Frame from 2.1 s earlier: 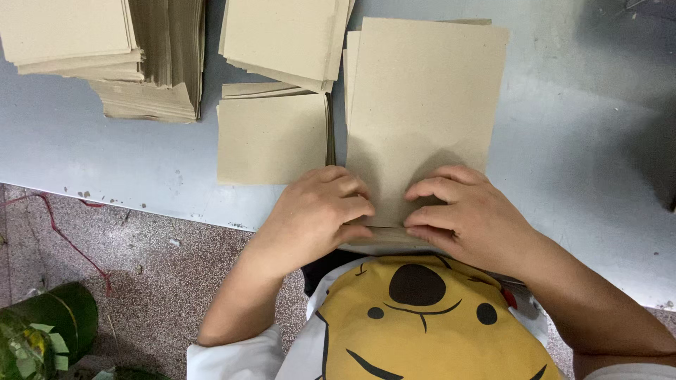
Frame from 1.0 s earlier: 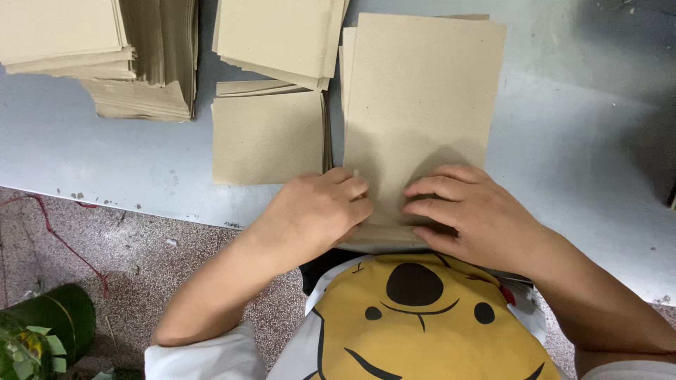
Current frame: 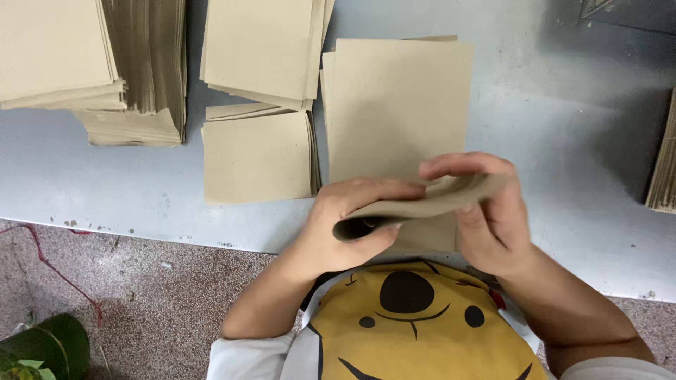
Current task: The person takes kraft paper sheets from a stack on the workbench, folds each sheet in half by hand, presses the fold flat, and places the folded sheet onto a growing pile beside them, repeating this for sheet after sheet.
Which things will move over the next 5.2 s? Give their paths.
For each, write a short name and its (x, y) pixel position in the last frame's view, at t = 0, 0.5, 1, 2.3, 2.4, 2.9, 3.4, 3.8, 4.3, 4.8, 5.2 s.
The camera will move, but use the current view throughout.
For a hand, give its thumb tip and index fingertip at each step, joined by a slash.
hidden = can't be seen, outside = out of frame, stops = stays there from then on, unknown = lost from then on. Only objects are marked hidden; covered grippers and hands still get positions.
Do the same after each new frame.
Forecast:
kraft paper sheet: (414, 205) (417, 222) (442, 240) (265, 153) stops
kraft paper sheet: (399, 135) (399, 135) (399, 135) (399, 135) (399, 135) (399, 135) (400, 135) (386, 146) (408, 205) (406, 217) (465, 201)
left hand: (396, 228)/(415, 192) (402, 235)/(402, 202) (404, 240)/(417, 220) (357, 256)/(361, 223) (358, 250)/(359, 223) (366, 239)/(351, 208) (351, 236)/(354, 211) (372, 224)/(339, 176) (400, 213)/(378, 197) (390, 216)/(374, 209) (342, 244)/(349, 238)
right hand: (457, 196)/(462, 155) (464, 210)/(458, 194) (443, 232)/(455, 206) (413, 263)/(401, 219) (414, 261)/(402, 220) (411, 253)/(412, 220) (412, 243)/(411, 218) (439, 235)/(423, 228) (463, 195)/(466, 156) (454, 196)/(476, 156) (538, 143)/(536, 143)

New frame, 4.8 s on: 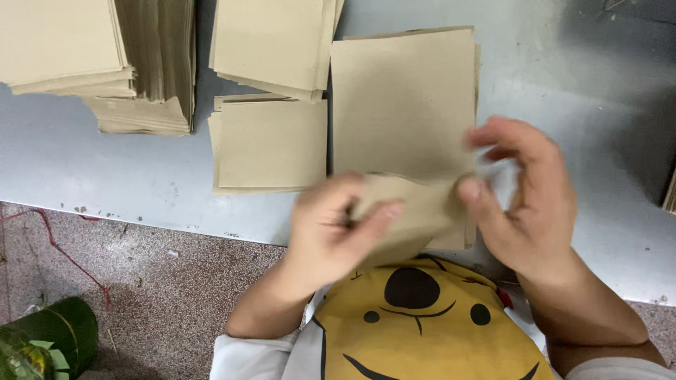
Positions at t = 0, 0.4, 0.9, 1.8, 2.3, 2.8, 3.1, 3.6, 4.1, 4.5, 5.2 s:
kraft paper sheet: (414, 213) (474, 198) (263, 149) (252, 160) (252, 160) (252, 160) (252, 160) (252, 160) hidden hidden hidden
kraft paper sheet: (404, 133) (404, 133) (404, 133) (403, 202) (428, 181) (432, 195) (437, 260) (435, 236) (266, 146) stops
kraft paper sheet: hidden hidden hidden (343, 183) (343, 183) (343, 183) (343, 183) (343, 183) (349, 198) (419, 139) (403, 135)
left hand: (397, 212)/(381, 204) (348, 238)/(355, 233) (241, 183)/(243, 176) (399, 215)/(396, 193) (417, 222)/(386, 152) (381, 208)/(378, 193) (413, 241)/(414, 234) (349, 259)/(356, 249) (225, 198)/(239, 176) (371, 258)/(359, 239) (367, 231)/(381, 216)
right hand: (464, 193)/(488, 152) (554, 141)/(551, 141) (399, 247)/(406, 214) (480, 201)/(489, 192) (468, 182)/(466, 156) (470, 179)/(465, 169) (451, 229)/(461, 200) (502, 169)/(494, 170) (374, 280)/(353, 263) (499, 185)/(476, 183) (430, 252)/(421, 213)

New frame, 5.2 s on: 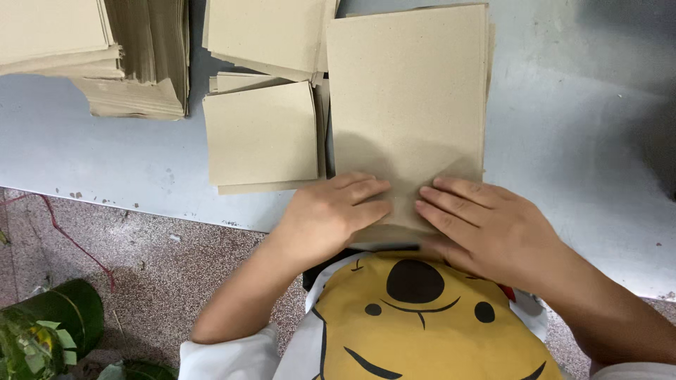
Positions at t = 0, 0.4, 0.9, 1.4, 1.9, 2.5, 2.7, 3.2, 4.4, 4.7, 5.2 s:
kraft paper sheet: (408, 121) (411, 122) (394, 138) (421, 191) (424, 243) (287, 168) (246, 131) (262, 137) stops
kraft paper sheet: (418, 100) (418, 100) (418, 100) (418, 100) (418, 100) (418, 100) (418, 100) (418, 100) (411, 120) (409, 119) (409, 180)
left hand: (368, 220)/(382, 205) (367, 228)/(374, 210) (365, 210)/(262, 103) (415, 207)/(404, 165) (387, 219)/(389, 206) (229, 203)/(241, 190) (221, 181)/(237, 168) (276, 203)/(277, 193) (370, 230)/(361, 209) (371, 227)/(373, 217) (399, 218)/(405, 179)
right hand: (432, 243)/(424, 203) (440, 243)/(421, 202) (475, 217)/(474, 185) (456, 194)/(459, 146) (472, 217)/(518, 164) (442, 234)/(455, 184) (408, 244)/(403, 208) (415, 247)/(415, 222) (419, 232)/(435, 208) (409, 244)/(404, 214) (471, 184)/(497, 134)

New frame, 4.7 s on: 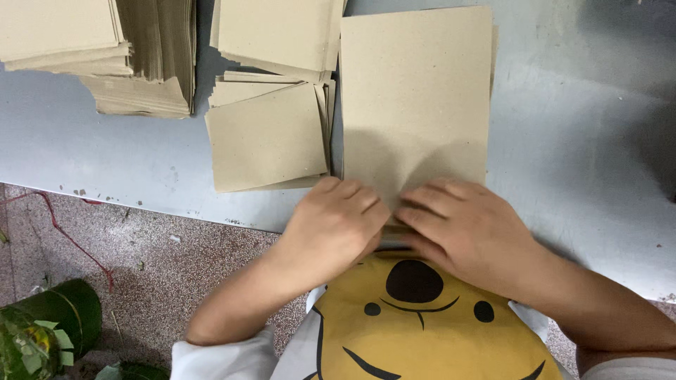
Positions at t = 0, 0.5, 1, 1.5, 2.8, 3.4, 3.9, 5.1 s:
kraft paper sheet: (415, 118) (413, 178) (425, 161) (451, 241) (272, 133) stops
kraft paper sheet: hidden (417, 121) (417, 121) (417, 121) (417, 121) (417, 121) (415, 123) (436, 233)
left hand: (375, 227)/(376, 217) (403, 219)/(408, 180) (391, 176)/(383, 155) (425, 243)/(435, 219) (237, 193)/(246, 153) (366, 247)/(370, 218) (364, 226)/(367, 217) (421, 224)/(409, 216)
right hand: (412, 245)/(407, 215) (476, 184)/(502, 134) (458, 165)/(452, 144) (450, 221)/(455, 206) (414, 245)/(409, 208) (421, 242)/(413, 209) (410, 245)/(406, 193) (460, 213)/(473, 168)

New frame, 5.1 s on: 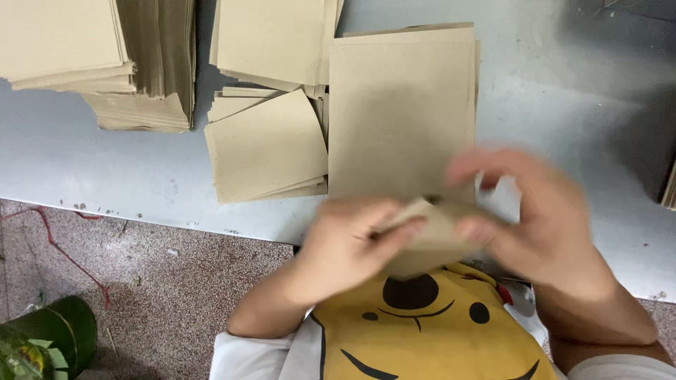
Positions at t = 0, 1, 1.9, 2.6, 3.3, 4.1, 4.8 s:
kraft paper sheet: (428, 236) (263, 145) stops
kraft paper sheet: (401, 133) (401, 133) (397, 129) (413, 129) (417, 129) (405, 216) (422, 204)
left hand: (415, 229)/(402, 222) (265, 196)/(257, 163) (347, 199)/(344, 176) (353, 227)/(342, 242) (378, 242)/(374, 227) (381, 277)/(336, 131) (401, 205)/(378, 180)
right hand: (451, 217)/(462, 174) (412, 244)/(411, 231) (448, 243)/(429, 232) (412, 231)/(407, 219) (401, 237)/(392, 218) (494, 311)/(481, 315) (466, 200)/(474, 176)

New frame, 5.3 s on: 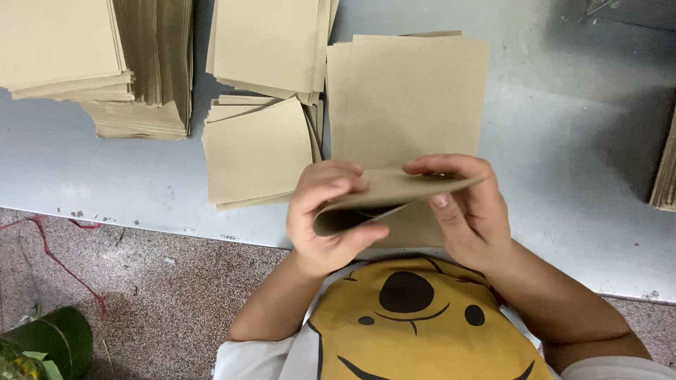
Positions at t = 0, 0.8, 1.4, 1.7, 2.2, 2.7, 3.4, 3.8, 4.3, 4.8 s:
kraft paper sheet: (396, 196) (442, 245) (260, 166) (260, 149) stops
kraft paper sheet: (414, 133) (414, 133) (414, 133) (414, 133) (414, 133) (406, 136) (379, 202) (418, 192) (428, 220) (413, 210)
left hand: (389, 230)/(343, 185) (407, 250)/(399, 245) (196, 222)/(197, 196) (239, 210)/(237, 178) (345, 238)/(356, 213) (364, 244)/(356, 228) (396, 254)/(281, 123) (411, 233)/(407, 175) (401, 230)/(389, 204) (372, 208)/(369, 196)
right hand: (440, 197)/(439, 170) (441, 267)/(445, 208) (481, 187)/(489, 178) (409, 251)/(401, 214) (420, 240)/(410, 213) (420, 241)/(413, 211) (460, 254)/(452, 250) (460, 213)/(480, 167) (463, 218)/(462, 195) (450, 200)/(444, 182)

